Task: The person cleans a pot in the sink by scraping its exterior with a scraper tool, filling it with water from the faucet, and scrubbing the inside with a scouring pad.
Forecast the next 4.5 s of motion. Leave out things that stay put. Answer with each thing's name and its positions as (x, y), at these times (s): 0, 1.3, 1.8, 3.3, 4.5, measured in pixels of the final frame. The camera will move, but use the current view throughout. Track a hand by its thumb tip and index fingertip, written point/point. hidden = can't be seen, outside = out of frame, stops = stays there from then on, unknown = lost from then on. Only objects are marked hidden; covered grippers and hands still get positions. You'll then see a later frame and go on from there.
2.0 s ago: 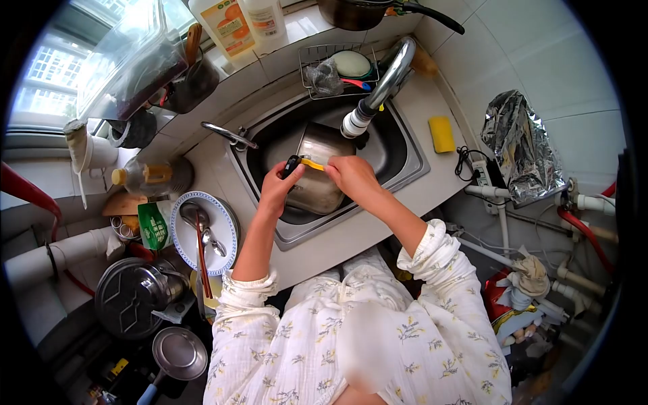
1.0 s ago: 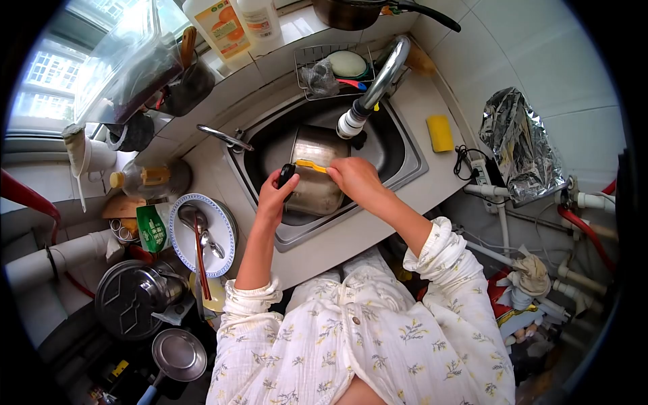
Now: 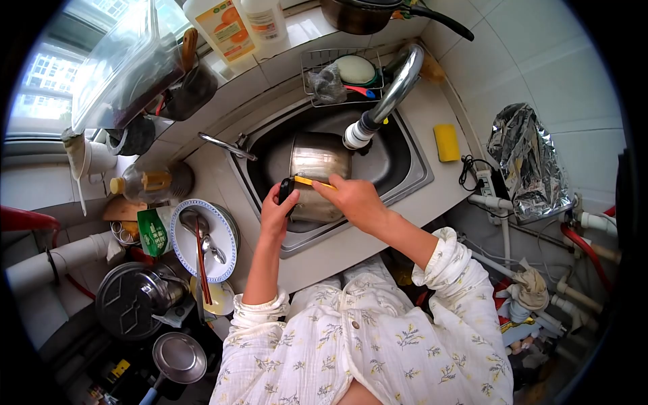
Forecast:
stainless steel pot with black handles: (320, 176) (321, 175) (317, 177) (303, 179) (307, 182)
yellow brush-like scraper: (312, 183) (316, 179) (308, 172) (310, 204) (323, 195)
left hand: (297, 192)/(292, 184) (303, 198)/(294, 184) (299, 195)/(291, 185) (272, 173)/(279, 180) (279, 178)/(286, 186)
right hand: (339, 196)/(319, 184) (348, 182)/(330, 176) (341, 176)/(322, 168) (337, 216)/(320, 207) (351, 199)/(333, 192)

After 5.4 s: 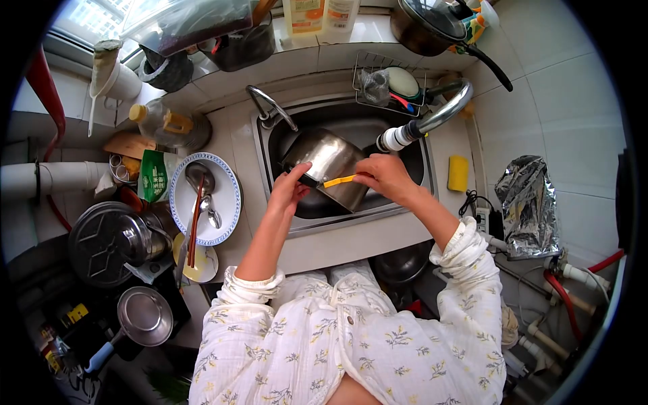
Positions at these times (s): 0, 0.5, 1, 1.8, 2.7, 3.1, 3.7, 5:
yellow brush-like scraper: (342, 180) (342, 180) (336, 183) (340, 183) (346, 182) (326, 185) (329, 177) (325, 178)
left hand: (306, 164)/(307, 169) (307, 160)/(309, 166) (311, 162)/(310, 166) (314, 163)/(312, 167) (313, 164)/(311, 165) (315, 156)/(311, 161) (321, 154)/(316, 161) (315, 155)/(314, 160)
right hand: (358, 178)/(363, 173) (355, 182)/(361, 178) (351, 184)/(358, 180) (356, 183)/(364, 184) (363, 195)/(356, 181) (345, 190)/(335, 181) (344, 178)/(339, 172) (346, 180)/(335, 171)

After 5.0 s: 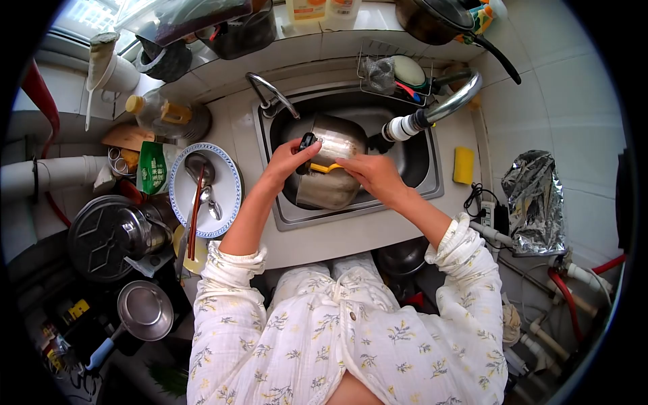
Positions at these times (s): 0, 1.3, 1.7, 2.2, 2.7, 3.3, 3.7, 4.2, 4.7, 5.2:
yellow brush-like scraper: (328, 168) (322, 172) (322, 175) (343, 189) (346, 182) (348, 183) (354, 187) (349, 178) stops
left hand: (318, 144)/(317, 149) (296, 140)/(297, 146) (300, 141)/(297, 149) (311, 157)/(308, 162) (314, 157)/(314, 164) (313, 158)/(316, 162) (311, 158)/(312, 163) (306, 158)/(310, 161) (309, 160)/(312, 161) (312, 152)/(310, 156)
right hand: (350, 171)/(339, 161) (339, 177)/(344, 175) (338, 182)/(344, 183) (360, 200)/(363, 199) (359, 187)/(363, 195) (362, 190)/(367, 197) (368, 190)/(373, 200) (368, 181)/(374, 185) (366, 177)/(375, 182) (373, 174)/(375, 170)

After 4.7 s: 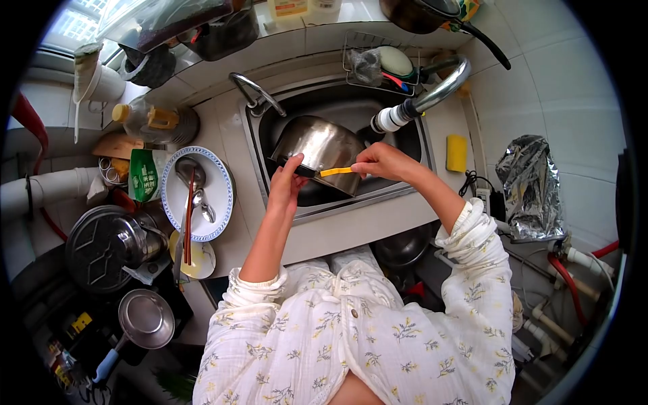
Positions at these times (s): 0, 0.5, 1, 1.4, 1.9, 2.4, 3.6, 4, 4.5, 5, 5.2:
right hand: (357, 171)/(367, 175) (364, 167)/(366, 162) (354, 163)/(358, 159) (352, 159)/(358, 157) (352, 162)/(358, 160) stops

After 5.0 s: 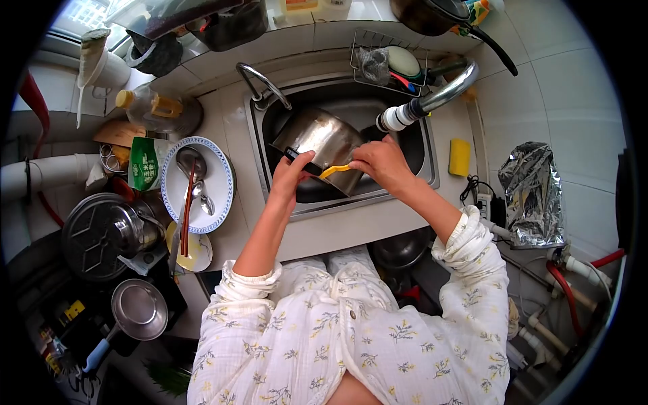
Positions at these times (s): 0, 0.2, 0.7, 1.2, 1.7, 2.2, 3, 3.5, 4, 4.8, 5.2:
yellow brush-like scraper: (337, 169) (340, 168) (347, 162) (338, 173) (342, 163) (319, 166) (324, 166) (318, 164) (336, 169) (313, 173) (331, 183)
left hand: (311, 152)/(308, 155) (314, 154)/(310, 156) (312, 155)/(308, 157) (309, 157)/(306, 158) (308, 155)/(307, 151) (307, 151)/(306, 148) (308, 153)/(308, 150) (309, 148)/(310, 146) (284, 142)/(287, 142) (286, 145)/(292, 143) (291, 144)/(297, 141)
right hand: (353, 165)/(362, 162) (356, 165)/(364, 161) (361, 161)/(371, 159) (355, 171)/(365, 169) (368, 177)/(355, 162) (338, 165)/(326, 158) (356, 163)/(335, 157) (352, 166)/(331, 158) (357, 188)/(348, 166) (325, 191)/(317, 185) (342, 201)/(332, 207)

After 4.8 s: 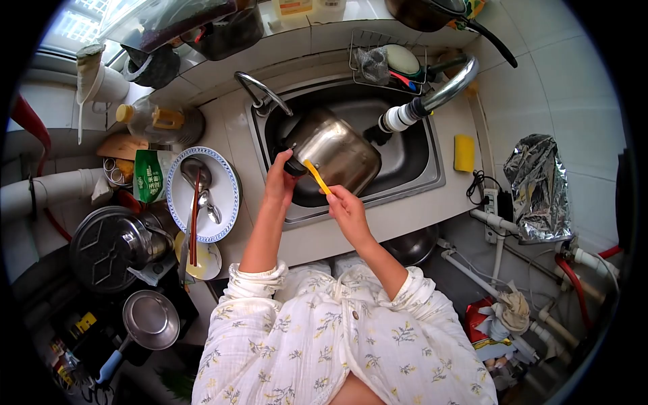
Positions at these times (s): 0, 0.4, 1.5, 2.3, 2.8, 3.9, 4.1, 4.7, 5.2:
stainless steel pot with black handles: (334, 155) (336, 153) (345, 150) (335, 154) (339, 155) (353, 156) (350, 154) (332, 161) (342, 155)
yellow brush-like scraper: (318, 178) (337, 187) (344, 162) (335, 154) (317, 163) (330, 167) (341, 177) (379, 146) (373, 129)
left hand: (289, 151)/(295, 148) (294, 150)/(300, 146) (310, 147)/(315, 149) (292, 148)/(299, 146) (291, 148)/(302, 144) (304, 158)/(315, 155) (312, 167)/(315, 159) (315, 122)/(305, 120) (343, 117)/(333, 107)
right hand: (330, 196)/(323, 190) (348, 205)/(338, 211) (354, 181)/(345, 188) (357, 175)/(349, 159) (332, 188)/(328, 167) (334, 184)/(336, 164) (350, 198)/(348, 184) (399, 163)/(397, 158) (391, 134)/(389, 130)

